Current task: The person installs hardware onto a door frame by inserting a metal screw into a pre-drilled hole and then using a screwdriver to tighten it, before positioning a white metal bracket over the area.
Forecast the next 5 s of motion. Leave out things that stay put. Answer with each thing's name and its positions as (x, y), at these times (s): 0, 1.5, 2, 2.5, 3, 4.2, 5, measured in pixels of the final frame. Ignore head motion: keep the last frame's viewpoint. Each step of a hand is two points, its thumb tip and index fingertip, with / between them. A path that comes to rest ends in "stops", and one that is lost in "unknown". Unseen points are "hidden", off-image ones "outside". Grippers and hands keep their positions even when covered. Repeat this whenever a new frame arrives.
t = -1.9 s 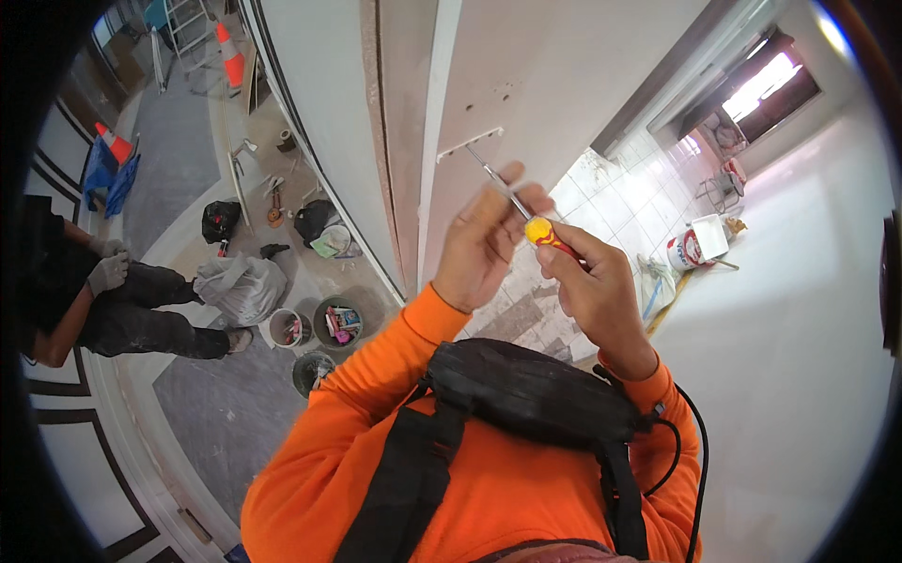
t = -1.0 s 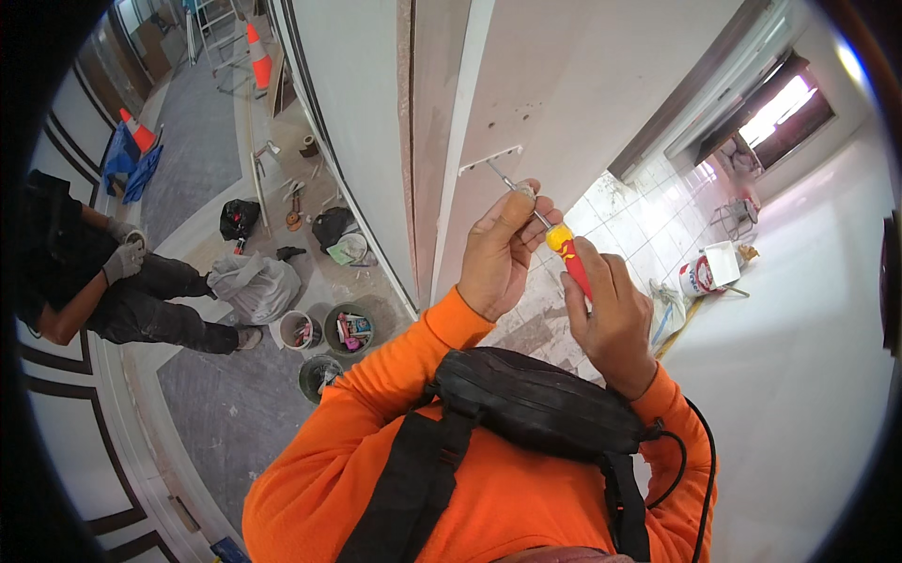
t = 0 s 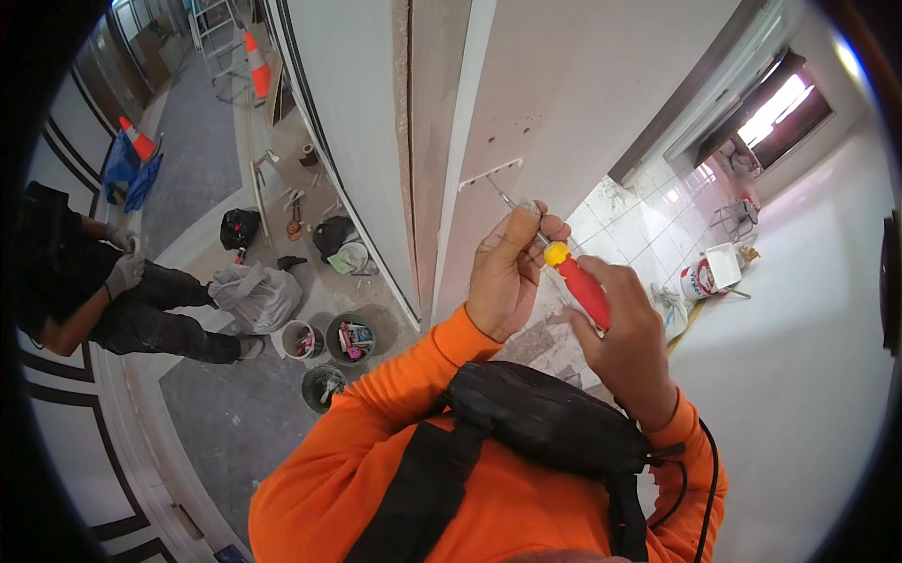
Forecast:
red and yellow screwdriver: (557, 255) (566, 249) (577, 245) (603, 250) (598, 264) (564, 233) (556, 242)
left hand: (520, 209)/(543, 209) (538, 218)/(562, 217) (539, 197)/(563, 201) (575, 203)/(604, 218) (579, 224)/(603, 233) (532, 202)/(555, 203) (531, 212)/(555, 217)
right hand: (576, 299)/(585, 256) (590, 293)/(603, 258) (599, 279)/(596, 247) (638, 271)/(624, 258) (619, 306)/(636, 269) (590, 273)/(587, 251) (572, 283)/(570, 257)

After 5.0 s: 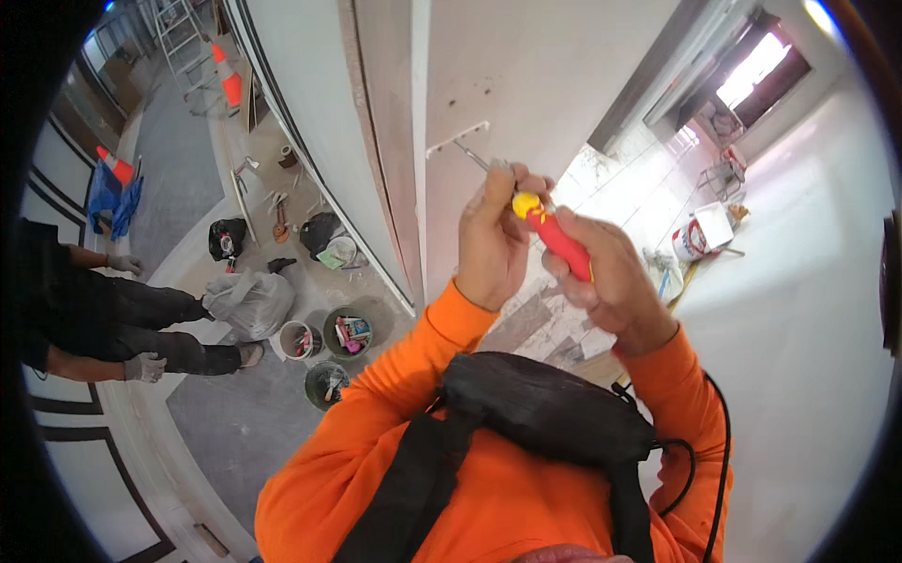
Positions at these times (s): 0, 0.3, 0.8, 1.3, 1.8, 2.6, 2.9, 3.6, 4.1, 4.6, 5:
left hand: (498, 178)/(523, 181) (492, 164)/(523, 165) (481, 162)/(515, 163) (487, 166)/(520, 169) (493, 172)/(529, 175) (494, 170)/(528, 174) (489, 164)/(521, 168) (488, 174)/(526, 178) (490, 178)/(522, 177) (481, 170)/(513, 170) (484, 169)/(515, 171)
right hand: (548, 245)/(544, 219) (560, 241)/(551, 218) (550, 241)/(545, 231) (570, 245)/(564, 210) (557, 251)/(569, 208) (561, 244)/(555, 226) (549, 248)/(558, 217) (556, 244)/(560, 208) (546, 253)/(543, 230) (555, 236)/(555, 218) (546, 237)/(538, 214)

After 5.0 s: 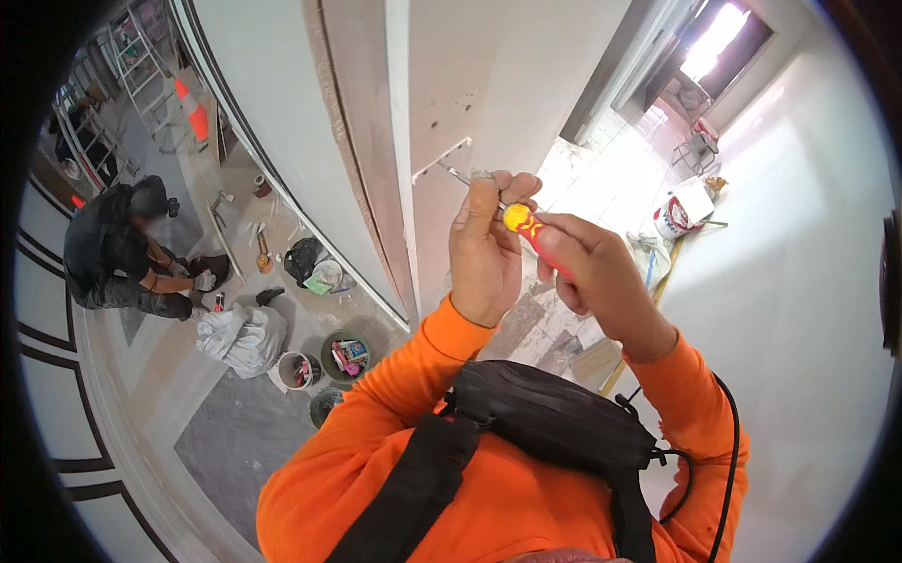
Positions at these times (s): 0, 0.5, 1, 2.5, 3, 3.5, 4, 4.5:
right hand: (546, 246)/(535, 222) (544, 253)/(542, 218) (542, 269)/(544, 232) (542, 274)/(548, 237) (546, 257)/(539, 249) (554, 248)/(539, 245) (548, 237)/(531, 238) (544, 255)/(554, 215)

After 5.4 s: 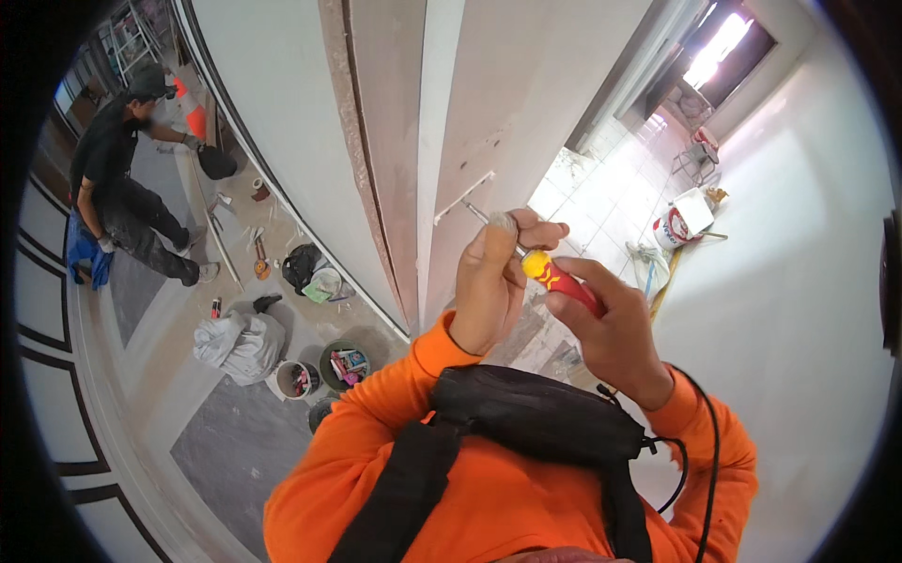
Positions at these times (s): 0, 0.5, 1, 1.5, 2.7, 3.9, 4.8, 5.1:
red and yellow screwdriver: (537, 265) (536, 262) (539, 251) (548, 257) (523, 252) (534, 253) (529, 264) (525, 244)
right hand: (560, 290)/(559, 255) (559, 289)/(557, 258) (567, 274)/(560, 266) (561, 293)/(565, 254) (553, 271)/(539, 286) (556, 277)/(553, 255) (550, 300)/(551, 266) (557, 278)/(565, 243)

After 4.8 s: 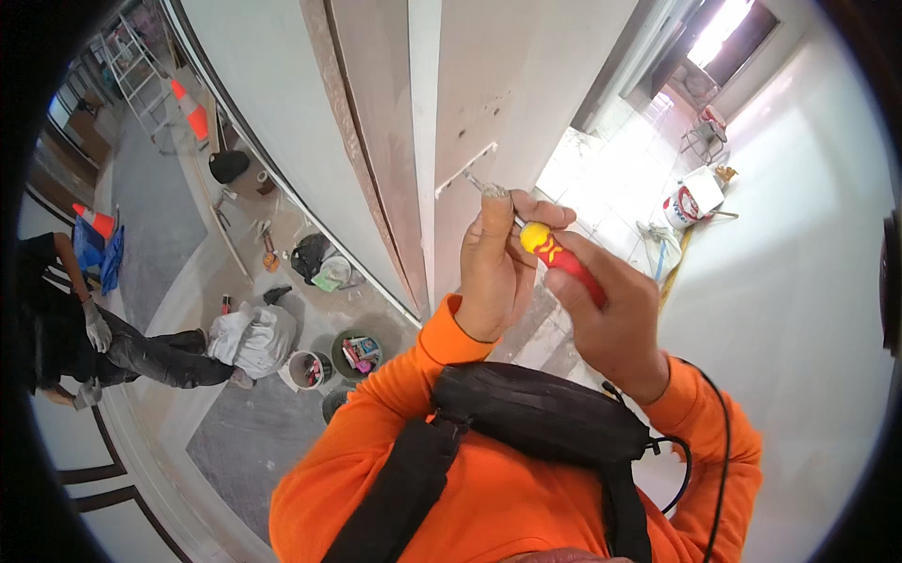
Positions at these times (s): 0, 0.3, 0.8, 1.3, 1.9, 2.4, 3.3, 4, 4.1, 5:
red and yellow screwdriver: (536, 238) (531, 218) (531, 214) (530, 229) (536, 231) (535, 224) (551, 230) (487, 338) (500, 347) (519, 251)
left hand: (487, 197)/(527, 205) (484, 187)/(521, 188) (475, 184)/(517, 183) (481, 197)/(525, 199) (486, 188)/(527, 193) (489, 187)/(534, 188) (514, 190)/(548, 198) (541, 278)/(545, 296) (559, 310)/(558, 326) (528, 210)/(557, 236)
right hand: (558, 276)/(559, 240) (565, 252)/(572, 216) (566, 243)/(567, 213) (566, 251)/(551, 238) (571, 247)/(552, 238) (563, 262)/(546, 239) (573, 279)/(569, 234) unknown

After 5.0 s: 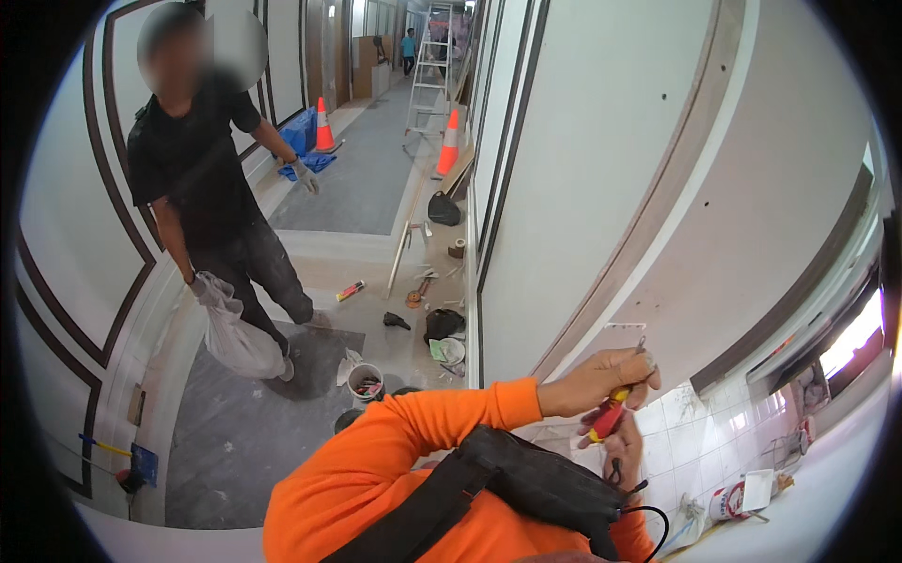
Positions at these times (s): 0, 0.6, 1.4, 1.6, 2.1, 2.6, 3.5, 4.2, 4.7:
red and yellow screwdriver: (619, 396) (567, 423) (656, 407) (653, 406) (642, 424) (621, 385) (639, 393) (633, 393) (634, 403)
left hand: (644, 366)/(646, 395) (561, 335)/(569, 366) (579, 344)/(568, 304) (618, 318)/(598, 261) (614, 340)/(604, 285) (589, 308)/(570, 249) (591, 318)/(581, 265) (584, 316)/(576, 263) (584, 333)/(582, 275)
right hand: (606, 436)/(599, 406) (568, 435)/(561, 423) (653, 429)/(674, 403) (635, 426)/(659, 402) (622, 441)/(640, 427) (606, 405)/(636, 390) (632, 417)/(654, 392) (626, 419)/(647, 392) (643, 418)/(649, 401)

